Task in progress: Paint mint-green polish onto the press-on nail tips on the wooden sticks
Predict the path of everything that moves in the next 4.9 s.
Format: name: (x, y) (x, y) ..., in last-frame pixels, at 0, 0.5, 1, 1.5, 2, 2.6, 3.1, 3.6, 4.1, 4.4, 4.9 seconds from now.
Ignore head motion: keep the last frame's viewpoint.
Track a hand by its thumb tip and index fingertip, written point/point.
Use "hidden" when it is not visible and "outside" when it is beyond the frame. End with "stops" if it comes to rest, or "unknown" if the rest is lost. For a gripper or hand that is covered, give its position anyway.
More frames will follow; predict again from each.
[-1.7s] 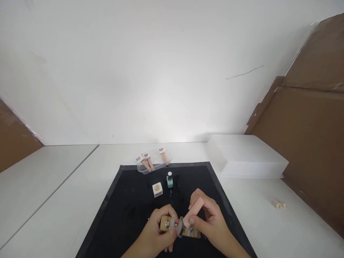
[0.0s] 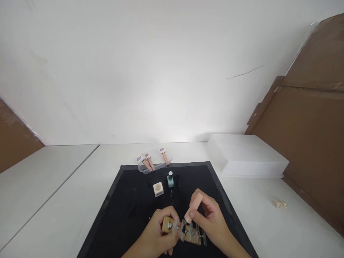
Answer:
wooden nail tip stand: (183, 231) (183, 231) (181, 232) (183, 232) (182, 233) (183, 235) (184, 237) (183, 238) (183, 242) stops
pink-handled polish brush cap: (193, 209) (193, 209) (200, 203) (194, 208) (193, 215) (194, 213) (197, 204) (197, 199) (196, 212) (193, 217) (196, 207)
left hand: (182, 235)/(176, 229) (181, 235)/(176, 229) (178, 233)/(174, 227) (179, 235)/(176, 229) (180, 236)/(177, 231) (180, 241)/(178, 234) (181, 242)/(178, 235) (181, 236)/(177, 228) (181, 239)/(178, 230) (179, 243)/(180, 233) (180, 243)/(179, 234)
right hand: (188, 210)/(191, 221) (189, 210)/(191, 220) (198, 202)/(197, 208) (189, 207)/(192, 217) (187, 215)/(193, 224) (188, 209)/(197, 222) (192, 201)/(198, 214) (194, 195)/(194, 202) (195, 203)/(192, 214) (190, 210)/(189, 222) (191, 196)/(192, 208)

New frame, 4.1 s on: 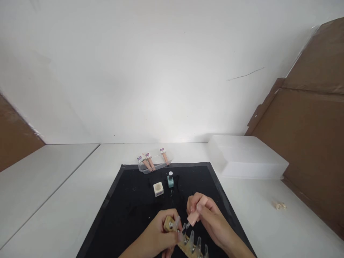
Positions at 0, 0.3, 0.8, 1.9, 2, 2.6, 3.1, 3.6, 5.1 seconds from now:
left hand: (182, 238)/(179, 230) (180, 243)/(180, 233) (180, 242)/(180, 234) (179, 231)/(175, 229) (177, 229)/(175, 227) (176, 227)/(176, 226) (176, 227)/(174, 224) (178, 226)/(175, 227) (184, 239)/(179, 234)
right hand: (196, 203)/(193, 214) (191, 210)/(189, 221) (192, 196)/(192, 208) (201, 209)/(193, 213) (199, 212)/(191, 217) (193, 203)/(193, 216) (195, 213)/(188, 218) (198, 200)/(194, 209) (198, 196)/(198, 211)

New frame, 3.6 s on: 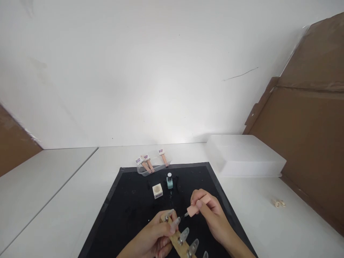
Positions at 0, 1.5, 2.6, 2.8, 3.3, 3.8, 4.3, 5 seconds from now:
wooden nail tip stand: (181, 243) (183, 236) (187, 217) stops
pink-handled polish brush cap: (198, 206) (199, 206) (211, 179) (211, 180) (210, 181) (210, 181) (208, 182) (201, 189)
left hand: (177, 227)/(174, 228) (183, 240)/(178, 236) (187, 224)/(185, 209) (189, 225)/(187, 211) (180, 225)/(178, 218) (168, 225)/(172, 214) (159, 195)/(159, 181) (155, 183)/(161, 182)
right hand: (196, 200)/(193, 209) (196, 196)/(197, 212) (214, 172)/(209, 176) (213, 172)/(208, 177) (212, 173)/(207, 178) (212, 173)/(207, 179) (209, 174)/(205, 180) (201, 186)/(195, 191)

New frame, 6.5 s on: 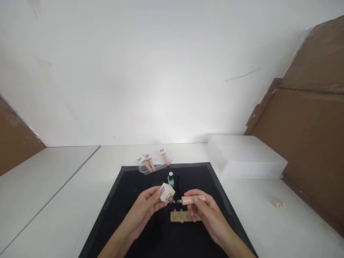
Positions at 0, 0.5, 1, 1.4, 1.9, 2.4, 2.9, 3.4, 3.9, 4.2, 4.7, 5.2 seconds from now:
wooden nail tip stand: (188, 216) (188, 216) (188, 216) (188, 216) (188, 216) (189, 216) (185, 207) (180, 200) (174, 203) (177, 223) (178, 228) (179, 228)
pink-handled polish brush cap: (192, 200) (198, 192) (202, 190) (202, 189) (204, 185) (204, 183) (204, 179) (195, 187) (195, 186) (205, 187) (198, 206) (198, 201)
square cream polish bottle: (167, 193) (160, 187) (166, 198) (163, 205) (162, 207) hidden hidden hidden hidden (160, 202) stops
left hand: (163, 188)/(168, 187) (157, 183)/(162, 184) (165, 192)/(169, 196) (164, 198)/(166, 204) (161, 215)/(169, 207) (169, 219)/(174, 216) (173, 215)/(169, 205) (165, 200)/(163, 197) (169, 200)/(166, 201) (175, 208)/(170, 212) (179, 214)/(173, 216) (181, 219)/(174, 218)
right hand: (193, 194)/(184, 197) (200, 187)/(192, 188) (205, 185)/(196, 185) (204, 183)/(196, 184) (206, 180)/(197, 181) (206, 178)/(199, 178) (206, 176)/(199, 174) (196, 184)/(190, 180) (196, 183)/(191, 178) (207, 184)/(199, 184) (196, 202)/(193, 203) (196, 201)/(194, 203)

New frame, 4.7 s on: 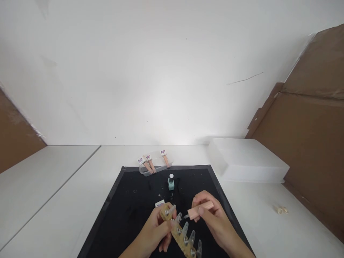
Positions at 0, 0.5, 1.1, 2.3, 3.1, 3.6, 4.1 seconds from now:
wooden nail tip stand: (179, 233) (180, 233) (181, 234) (181, 234) (181, 232) (188, 228) (186, 228)
pink-handled polish brush cap: (199, 210) (200, 205) (198, 206) (199, 204) (197, 212) (205, 204) (203, 203)
left hand: (180, 218)/(173, 220) (182, 223)/(175, 222) (184, 226)/(176, 224) (183, 226)/(176, 224) (184, 225)/(176, 225) (186, 222)/(181, 225) (188, 226)/(181, 224)
right hand: (198, 206)/(195, 207) (198, 205)/(196, 208) (193, 204)/(197, 215) (195, 201)/(197, 212) (195, 211)/(195, 217) (202, 205)/(201, 208) (199, 203)/(199, 208)

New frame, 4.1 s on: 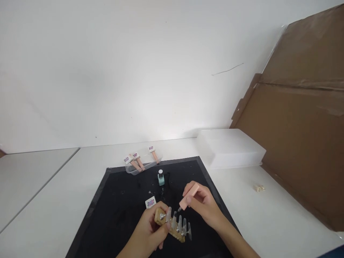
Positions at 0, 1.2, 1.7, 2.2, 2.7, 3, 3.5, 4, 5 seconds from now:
wooden nail tip stand: (171, 225) (171, 225) (170, 227) (171, 234) (171, 234) (169, 234) (168, 235) (168, 235) (172, 238)
pink-handled polish brush cap: (189, 196) (187, 194) (189, 191) (184, 203) (186, 204) (188, 198) (186, 204) stops
left hand: (175, 221)/(169, 220) (175, 222)/(169, 221) (171, 215)/(165, 217) (170, 212)/(166, 215) (169, 214)/(166, 216) (166, 213)/(166, 214) (166, 215)/(166, 212) (167, 215)/(166, 215) (170, 218)/(169, 218)
right hand: (184, 197)/(185, 201) (183, 193)/(186, 202) (186, 189)/(186, 196) (182, 207)/(181, 210) (183, 209)/(181, 207) (184, 199)/(184, 209) (181, 206)/(180, 209) (181, 203)/(181, 208) (183, 204)/(181, 207)

